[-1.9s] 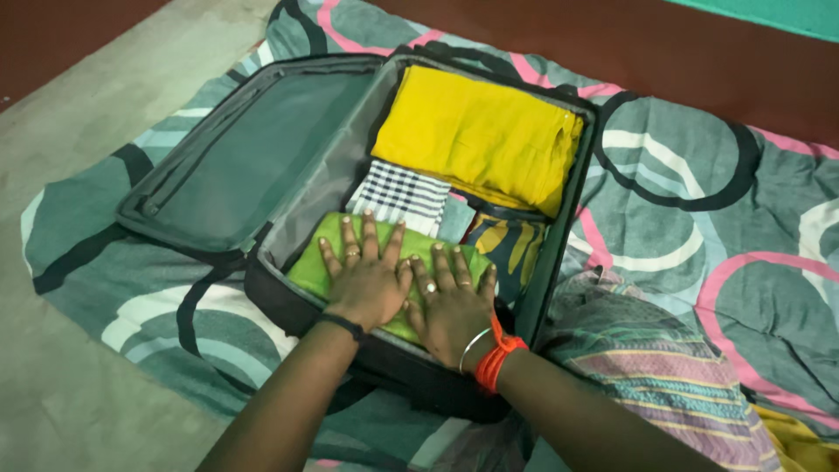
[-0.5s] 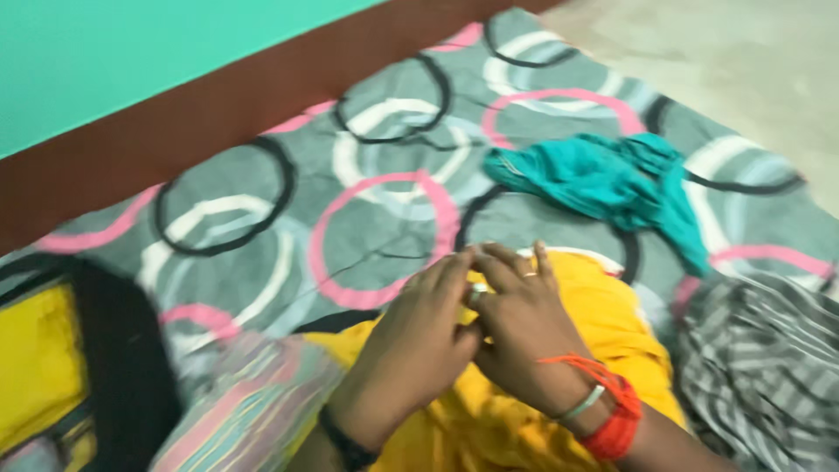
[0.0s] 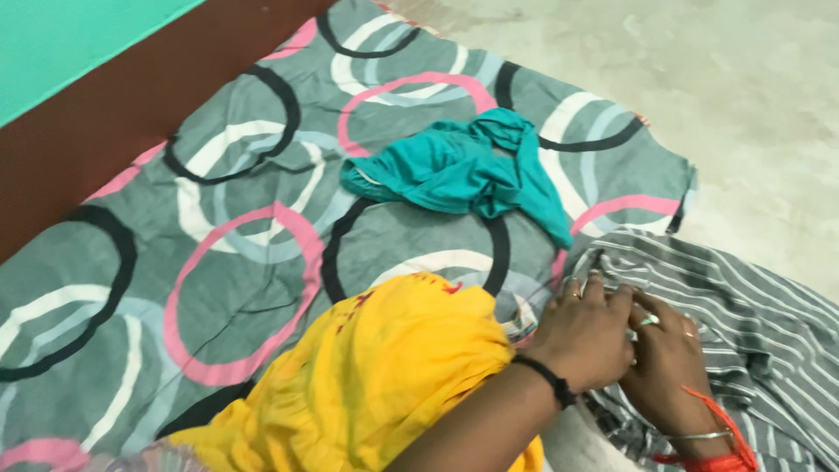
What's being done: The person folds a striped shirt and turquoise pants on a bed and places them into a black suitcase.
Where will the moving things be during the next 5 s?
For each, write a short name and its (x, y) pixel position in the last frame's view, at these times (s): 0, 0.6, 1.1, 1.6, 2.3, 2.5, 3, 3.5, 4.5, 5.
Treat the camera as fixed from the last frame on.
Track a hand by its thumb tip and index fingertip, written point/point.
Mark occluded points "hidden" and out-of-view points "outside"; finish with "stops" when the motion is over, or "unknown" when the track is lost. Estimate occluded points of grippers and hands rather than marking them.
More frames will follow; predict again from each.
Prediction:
grey and white striped garment: (728, 334) (692, 337) (481, 191) outside (54, 366) (47, 355) (84, 349) (15, 336) (53, 325) (77, 318)
left hand: (625, 348)/(623, 286) (599, 291)/(585, 305) (366, 174)/(451, 165) outside (102, 322)/(94, 320) (126, 324)/(67, 304) (123, 337)/(120, 305) (162, 337)/(58, 290) outside (147, 364)/(127, 343)
right hand: (615, 354)/(617, 306) (667, 360)/(678, 339) (480, 295)/(490, 220) outside (144, 338)/(133, 289) (142, 341)/(132, 284) (161, 313)/(142, 288) (158, 252)/(161, 231) (208, 198)/(205, 174) (179, 234)/(183, 221)

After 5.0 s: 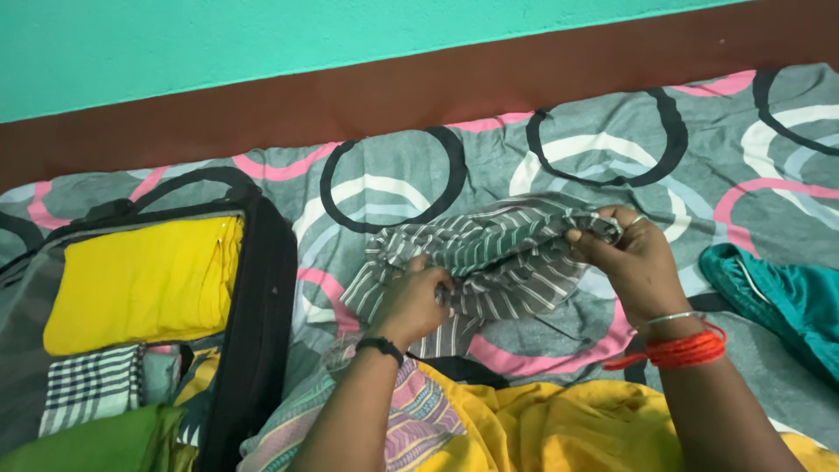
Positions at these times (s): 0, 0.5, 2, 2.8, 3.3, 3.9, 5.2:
grey and white striped garment: (478, 266) (504, 256) (497, 278) (471, 310) (457, 312) (452, 320) (475, 267)
left hand: (452, 313)/(446, 286) (442, 300)/(432, 256) (480, 387)/(538, 343) (470, 373)/(444, 285) (487, 356)/(470, 325) (468, 355)/(421, 282) (445, 185)/(412, 66)
right hand: (574, 239)/(581, 229) (619, 233)/(612, 215) (650, 228)/(663, 195) (571, 338)/(577, 294) (515, 394)/(530, 351) (500, 395)/(494, 362) (536, 121)/(535, 49)

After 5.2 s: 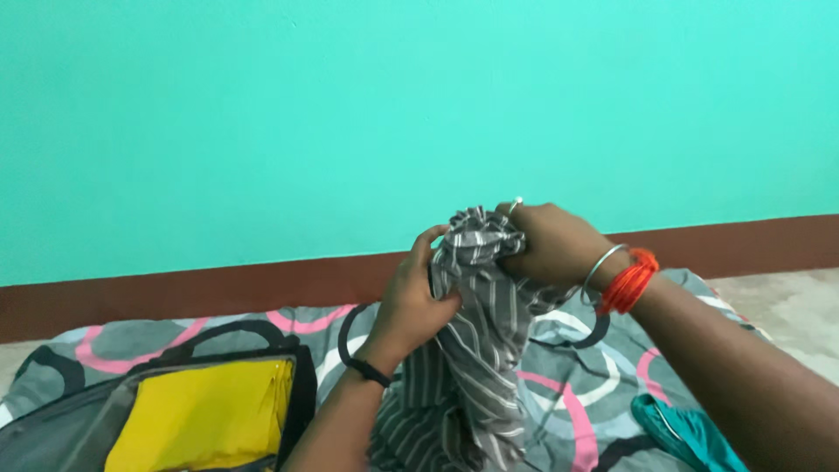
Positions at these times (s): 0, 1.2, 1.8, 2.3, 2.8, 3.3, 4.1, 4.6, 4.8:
grey and white striped garment: (475, 334) (473, 305) (482, 318) (518, 285) (469, 337) (458, 271) (448, 266) (487, 316) (486, 305)
left hand: (458, 289)/(445, 232) (423, 280)/(427, 273) (407, 305)/(415, 305) (425, 300)/(438, 304) (430, 292)/(438, 268) (423, 217)/(412, 188) (404, 183)/(395, 173) (433, 218)/(440, 193) (440, 207)/(436, 179)
right hand: (503, 260)/(501, 228) (549, 246)/(523, 203) (569, 263)/(548, 218) (604, 206)/(587, 208) (515, 270)/(494, 280) (541, 261)/(549, 251) (569, 293)/(567, 265) (546, 264)/(520, 256) (540, 227)/(531, 203)

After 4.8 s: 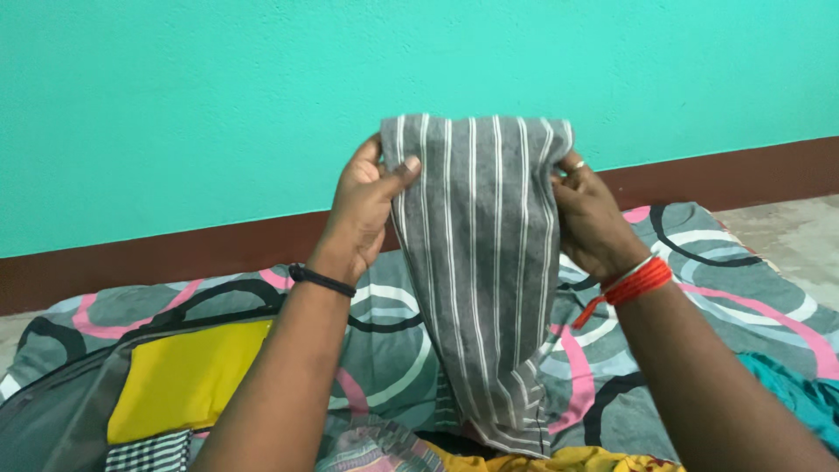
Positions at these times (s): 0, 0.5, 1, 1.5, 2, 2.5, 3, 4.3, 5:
grey and white striped garment: (478, 269) (472, 285) (478, 320) (476, 417) (476, 395) (458, 393) (460, 379) (441, 390) (452, 381)
left hand: (421, 158)/(416, 125) (419, 168)/(425, 148) (452, 237)/(419, 192) (428, 377)/(429, 378) (390, 348)/(398, 348) (410, 344)/(421, 337) (379, 341)/(408, 342) (401, 349)/(431, 353) (400, 343)/(430, 344)
right hand: (539, 177)/(528, 149) (526, 209)/(496, 215) (541, 229)/(519, 232) (526, 358)/(504, 371) (551, 327)/(530, 344) (500, 346)/(474, 359) (510, 325)/(485, 332) (466, 374)/(468, 340) (512, 337)/(479, 351)

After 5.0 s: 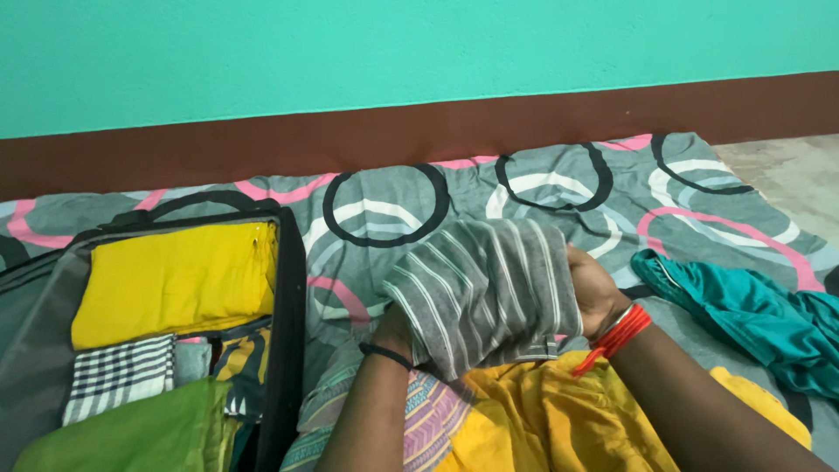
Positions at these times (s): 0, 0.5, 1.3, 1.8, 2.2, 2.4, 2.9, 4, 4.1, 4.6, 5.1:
grey and white striped garment: (482, 291) (478, 285) (470, 281) (472, 281) (502, 248) (525, 196) (567, 211) (539, 216) (550, 210) (521, 232) (491, 236)
left hand: (430, 254)/(459, 256) (423, 250)/(452, 249) (407, 244)/(437, 240) (412, 248)/(439, 246) (374, 180)/(411, 182) (465, 136)/(452, 128) (444, 136)/(453, 153) (451, 85)/(457, 96) (441, 69)/(451, 87) (442, 118)/(425, 133) (436, 104)/(411, 79)
right hand: (543, 248)/(510, 261) (533, 250)/(525, 232) (544, 237)/(519, 246) (551, 244)/(530, 248) (629, 145)/(600, 152) (627, 96)/(618, 105) (673, 62)/(658, 81) (695, 79)/(663, 88) (728, 67)/(692, 82) (685, 101)/(667, 116) (600, 95)/(597, 82)

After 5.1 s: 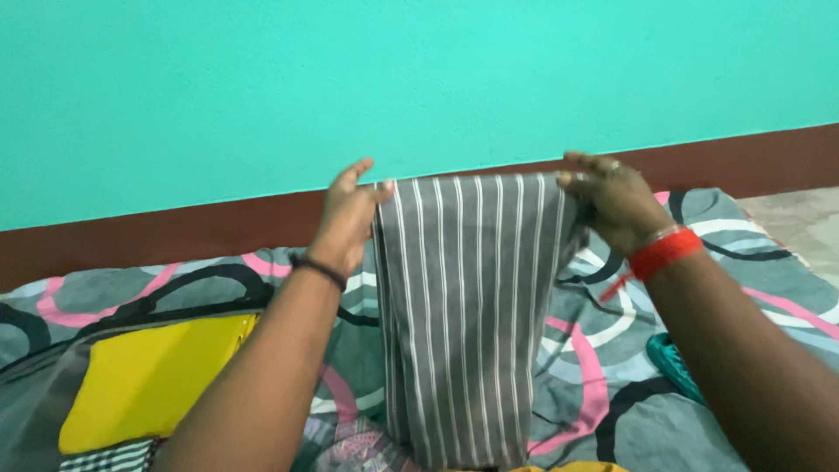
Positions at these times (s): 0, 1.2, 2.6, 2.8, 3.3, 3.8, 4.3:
grey and white striped garment: (465, 315) (473, 358) (472, 366) stops
left hand: (392, 188)/(371, 161) (424, 438)/(413, 442) (453, 344)/(439, 313) (435, 324)/(414, 305) (459, 312)/(451, 289) (424, 305)/(398, 289) (455, 285)/(450, 262)
right hand: (564, 172)/(565, 154) (555, 459)/(550, 457) (468, 340)/(485, 310) (484, 325)/(510, 304) (465, 316)/(466, 290) (491, 310)/(515, 288) (458, 284)/(460, 260)

